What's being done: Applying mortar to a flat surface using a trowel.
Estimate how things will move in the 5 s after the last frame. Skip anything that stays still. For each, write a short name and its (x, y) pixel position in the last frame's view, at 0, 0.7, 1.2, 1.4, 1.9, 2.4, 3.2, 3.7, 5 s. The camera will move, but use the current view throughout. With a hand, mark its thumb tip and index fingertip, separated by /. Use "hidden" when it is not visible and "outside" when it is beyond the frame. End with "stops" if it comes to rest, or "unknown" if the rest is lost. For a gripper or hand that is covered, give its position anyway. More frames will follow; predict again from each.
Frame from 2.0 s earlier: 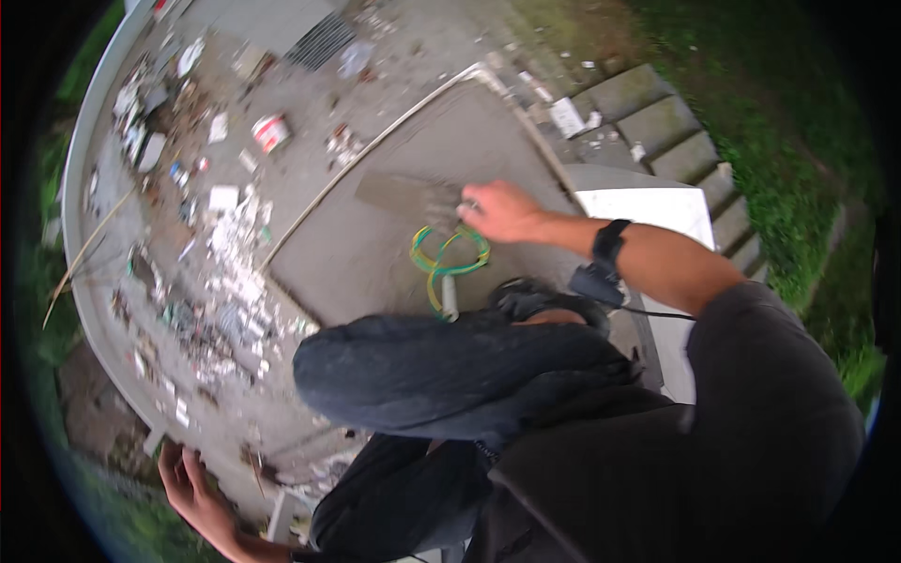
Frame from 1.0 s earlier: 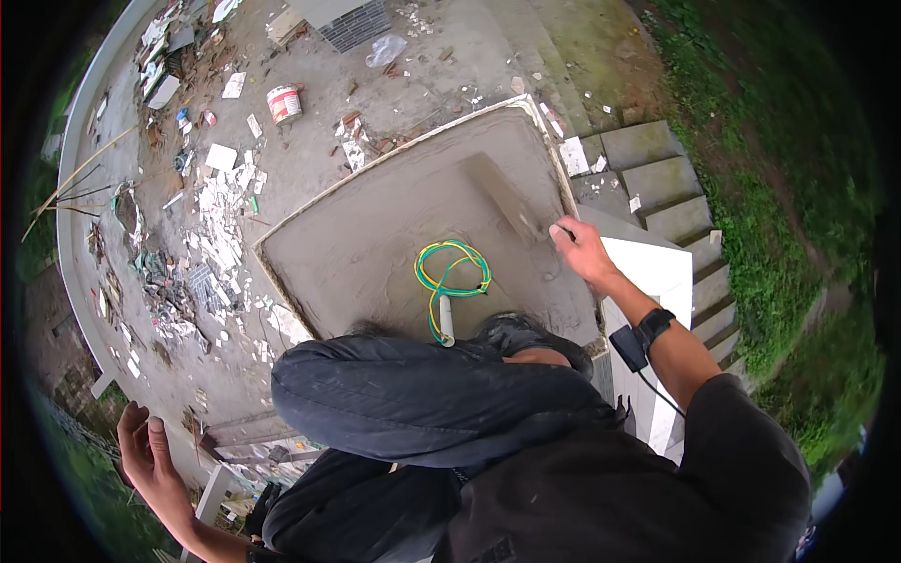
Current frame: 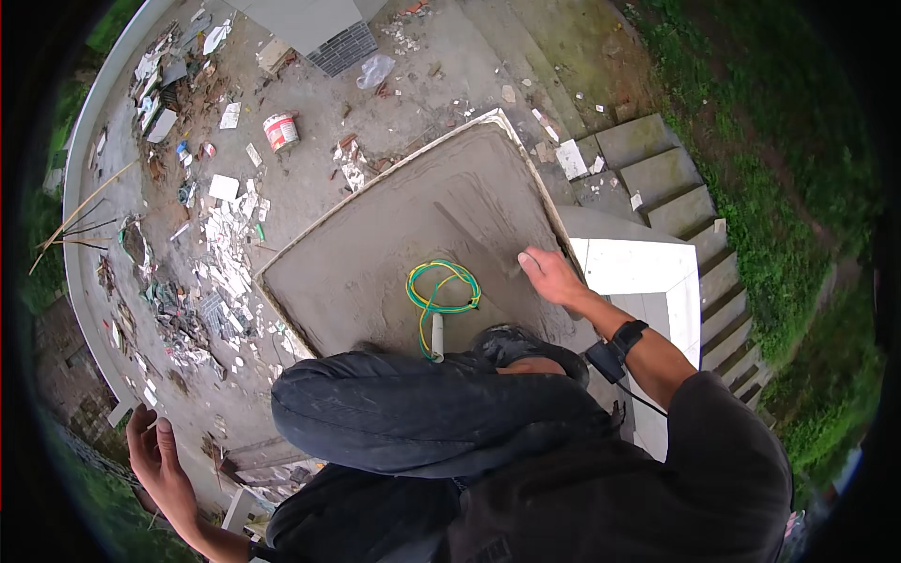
mortar-covered trowel with reddish wooden handle: (498, 262) (487, 299) (496, 293) (478, 290) (540, 252) (491, 230) (535, 252) (523, 301) (533, 258)
left hand: (156, 420)/(142, 403) (158, 422)/(145, 405) (159, 429)/(145, 412) (158, 426)/(145, 409) (156, 414)/(144, 397) (155, 401)/(141, 383) (153, 374)/(140, 354) (159, 309)/(145, 293) (158, 301)/(145, 283)
right hand: (520, 257)/(530, 265) (508, 287)/(518, 294) (518, 284)/(528, 292) (504, 290)/(515, 293) (563, 256)/(570, 262) (507, 245)/(519, 251) (550, 265)/(556, 269) (544, 314)/(550, 312) (548, 271)/(549, 279)

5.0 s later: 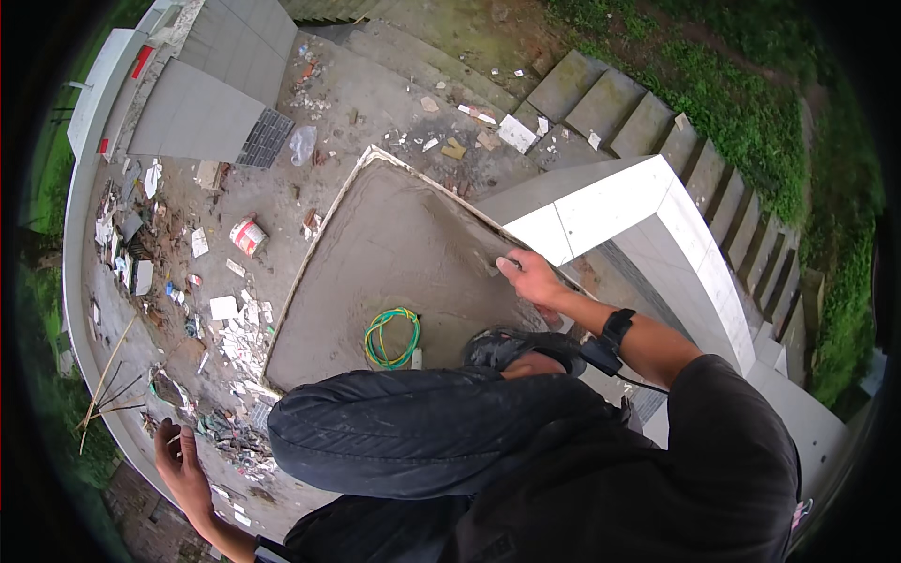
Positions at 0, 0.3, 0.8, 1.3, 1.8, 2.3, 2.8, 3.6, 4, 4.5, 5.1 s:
mortar-covered trowel with reddish wooden handle: (479, 256) (452, 257) (522, 290) (525, 300) (533, 309) (547, 296) (588, 276) (591, 336) (579, 316) (567, 305) (568, 310)
left hand: (182, 429)/(169, 420) (180, 425)/(168, 418) (184, 427)/(171, 418) (185, 397)/(174, 391) (116, 337)/(102, 326) (54, 295)/(46, 280) (220, 73)/(218, 52) (405, 107)/(419, 85) (394, 117)/(404, 93) (402, 120)/(414, 95) (400, 121)/(412, 96)
right hand: (497, 262)/(506, 268) (471, 260)/(478, 278) (533, 289)/(539, 305) (544, 303)/(555, 313) (553, 307)/(564, 316) (565, 295)/(578, 304) (621, 319)/(630, 314) (585, 381)/(597, 368) (571, 361)/(584, 353) (556, 348)/(569, 338) (558, 351)/(571, 338)

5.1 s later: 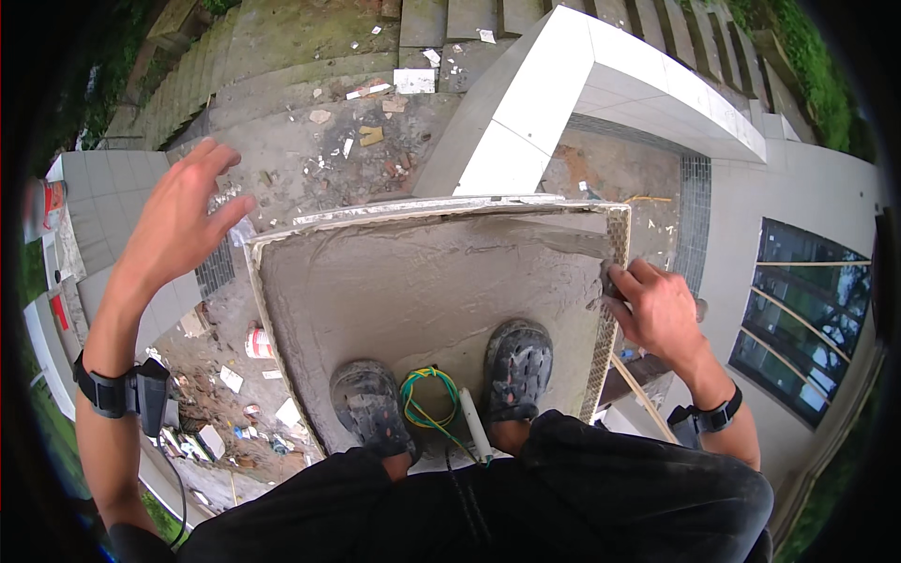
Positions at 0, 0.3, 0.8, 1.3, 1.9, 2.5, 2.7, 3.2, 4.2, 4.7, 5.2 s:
mortar-covered trowel with reddish wooden handle: (594, 246) (600, 238) (569, 232) (580, 238) (565, 230) (563, 230) (574, 234) (620, 237) (639, 237) (665, 240) (652, 241)
left hand: (238, 201)/(229, 162) (243, 206)/(233, 167) (243, 204)/(232, 162) (245, 205)/(235, 163) (249, 207)/(240, 164) (251, 212)/(241, 172) (248, 212)/(238, 172) (241, 219)/(231, 179) stops
right hand: (612, 302)/(617, 277) (621, 294)/(628, 274) (586, 281)/(590, 259) (595, 287)/(603, 268) (581, 278)/(588, 259) (578, 281)/(586, 262) (589, 279)/(597, 263) (639, 285)/(644, 265) (655, 290)/(664, 276) (677, 290)/(686, 280) (669, 294)/(676, 278)

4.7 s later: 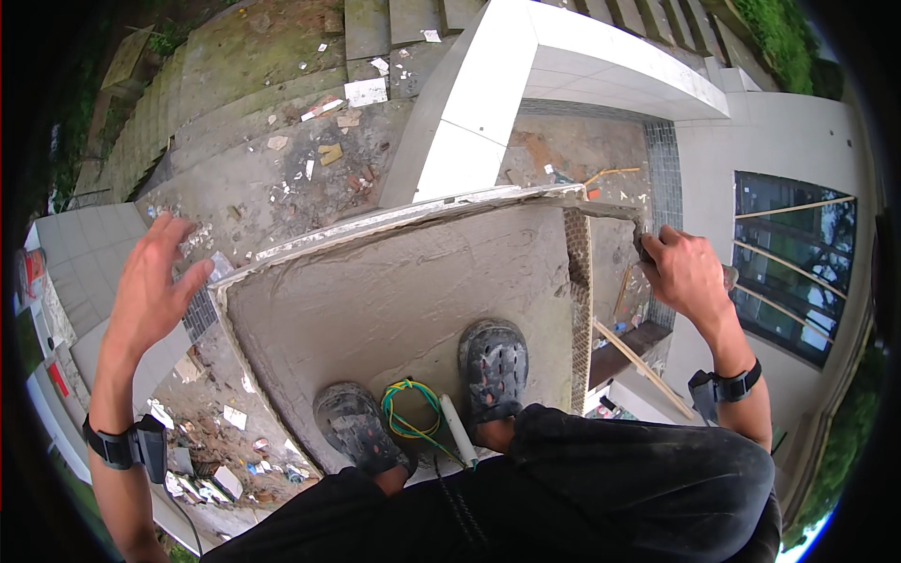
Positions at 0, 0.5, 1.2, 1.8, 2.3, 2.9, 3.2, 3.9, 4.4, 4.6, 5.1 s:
mortar-covered trowel with reddish wooden handle: (625, 214) (611, 217) (618, 219) (624, 214) (609, 213) (618, 217) (630, 213) (618, 217) (598, 237) (592, 233) (585, 209)
right hand: (645, 263)/(653, 252) (637, 269)/(642, 252) (640, 275)/(648, 260) (655, 262)/(654, 257) (635, 262)/(644, 251) (642, 272)/(647, 253) (651, 264)/(660, 254) (643, 267)/(648, 253) (631, 286)/(635, 266) (623, 282)/(628, 262) (621, 253)/(621, 248)

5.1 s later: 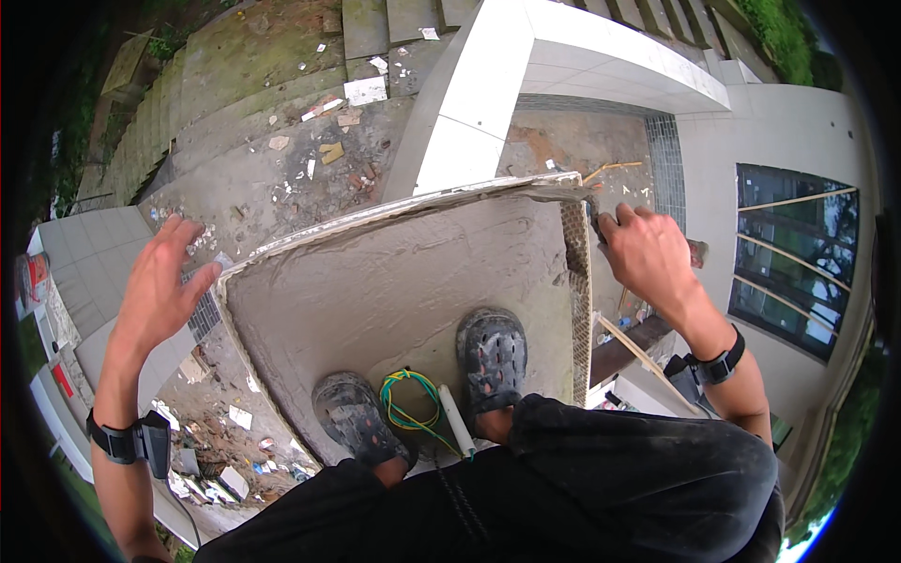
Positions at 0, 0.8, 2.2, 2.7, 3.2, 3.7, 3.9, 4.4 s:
mortar-covered trowel with reddish wooden handle: (580, 196) (562, 209) (519, 215) (518, 217) (568, 204) (584, 192) (582, 192) (593, 192)
right hand: (617, 239)/(617, 234) (589, 260)/(591, 236) (545, 264)/(550, 244) (549, 270)/(553, 250) (595, 253)/(602, 238) (619, 233)/(617, 229) (619, 229)/(618, 229) (629, 228)/(629, 228)

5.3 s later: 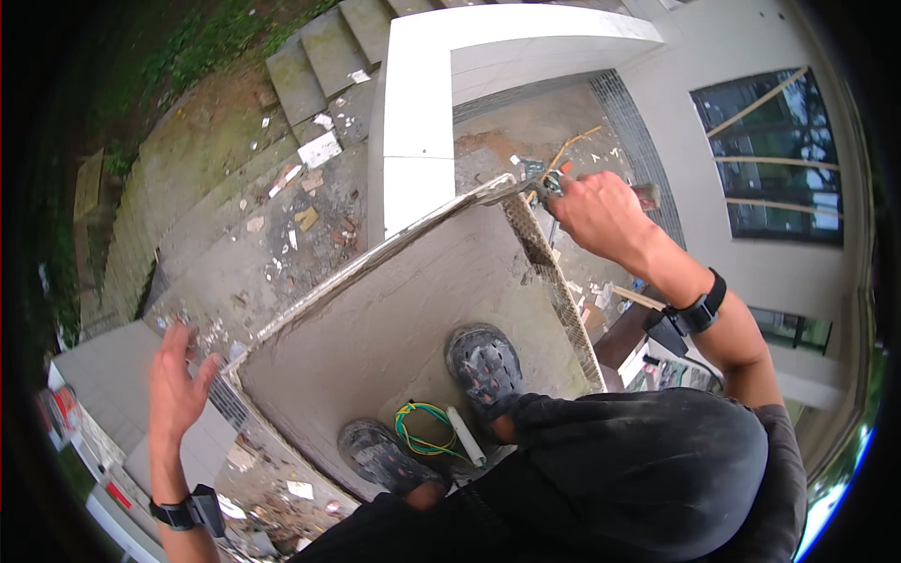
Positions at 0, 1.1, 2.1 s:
mortar-covered trowel with reddish wooden handle: (532, 186) (540, 183) (466, 214)
left hand: (213, 363)/(194, 331) (522, 239)/(505, 196) (513, 246)/(436, 212)
right hand: (571, 210)/(581, 217) (572, 230)/(584, 210) (533, 376)/(542, 390)

